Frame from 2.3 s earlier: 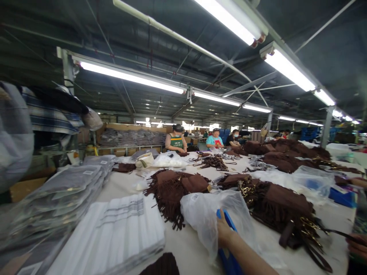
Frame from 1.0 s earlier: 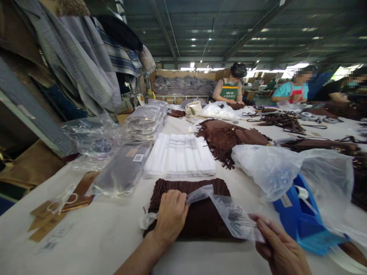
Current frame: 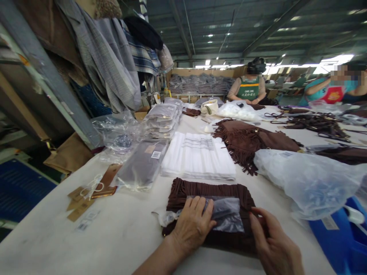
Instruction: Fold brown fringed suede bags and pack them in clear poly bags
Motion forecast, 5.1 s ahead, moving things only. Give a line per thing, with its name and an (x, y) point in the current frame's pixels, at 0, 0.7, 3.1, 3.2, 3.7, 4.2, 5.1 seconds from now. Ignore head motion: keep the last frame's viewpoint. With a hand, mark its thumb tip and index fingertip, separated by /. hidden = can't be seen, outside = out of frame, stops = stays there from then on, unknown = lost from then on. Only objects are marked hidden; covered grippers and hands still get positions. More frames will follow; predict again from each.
brown fringed suede bag: (210, 214) (207, 211) (211, 193) stops
strap in clear plastic sleeve: (215, 213) (210, 207) stops
left hand: (216, 221)/(213, 201) (177, 180)/(181, 175) (201, 175)/(202, 167) (200, 175)/(202, 167) (201, 174)/(201, 165) (202, 164)/(201, 168) (188, 161)/(192, 163)
right hand: (247, 217)/(246, 210) (242, 197)/(238, 185) (255, 186)/(255, 192) (228, 173)/(225, 169) (217, 166)/(218, 169) (215, 161)/(218, 166) (223, 162)/(223, 167)

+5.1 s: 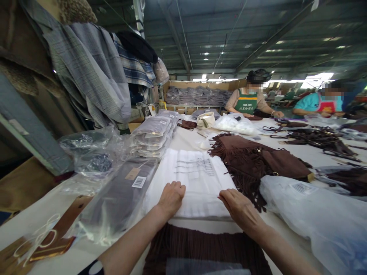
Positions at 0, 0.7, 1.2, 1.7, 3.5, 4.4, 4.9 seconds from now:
brown fringed suede bag: (206, 255) (206, 255) (206, 255) (206, 255) hidden hidden outside
strap in clear plastic sleeve: (206, 268) (206, 268) (206, 268) (206, 268) hidden hidden outside
clear printed poly bag: (192, 181) (194, 183) (198, 184) (198, 190) hidden hidden (213, 238)
left hand: (178, 193)/(182, 194) (148, 186)/(154, 188) (157, 187)/(154, 185) (161, 212)/(164, 208) unknown
right hand: (221, 198)/(222, 203) (250, 203)/(238, 198) (244, 196)/(249, 195) (257, 231)/(257, 236) unknown

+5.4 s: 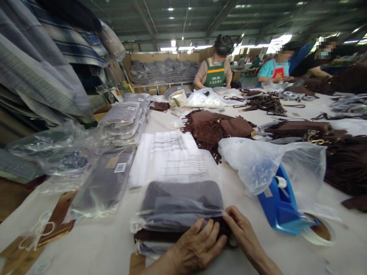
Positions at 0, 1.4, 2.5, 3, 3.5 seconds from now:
brown fringed suede bag: (182, 213) (177, 206) (179, 199) (180, 188) (182, 189)
strap in clear plastic sleeve: (175, 218) (171, 212) hidden hidden hidden
left hand: (215, 248)/(225, 238) (128, 227)/(132, 208) (129, 221)/(137, 223) (133, 234)/(140, 232) (198, 225)/(205, 217)
right hand: (223, 212)/(228, 222) (164, 242)/(146, 240) (171, 214)/(160, 207) (164, 197)/(157, 189) (225, 212)/(225, 203)

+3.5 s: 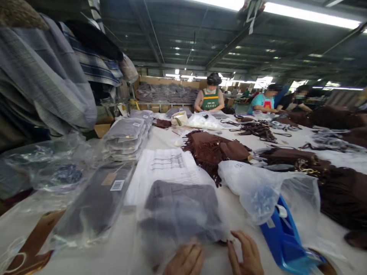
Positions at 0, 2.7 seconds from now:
clear printed poly bag: (182, 210) (188, 216)
left hand: (201, 260)/(208, 250) (127, 260)/(131, 237)

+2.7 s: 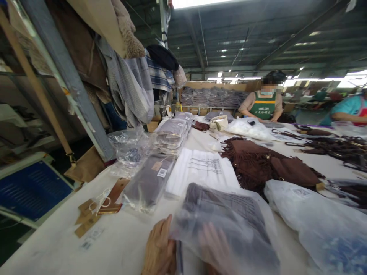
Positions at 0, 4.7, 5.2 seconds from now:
brown fringed suede bag: (225, 225) (210, 222) (212, 220)
clear printed poly bag: (225, 223) (202, 230) (204, 229)
left hand: (167, 234)/(172, 218) (198, 248)/(201, 237) (198, 254)/(197, 236)

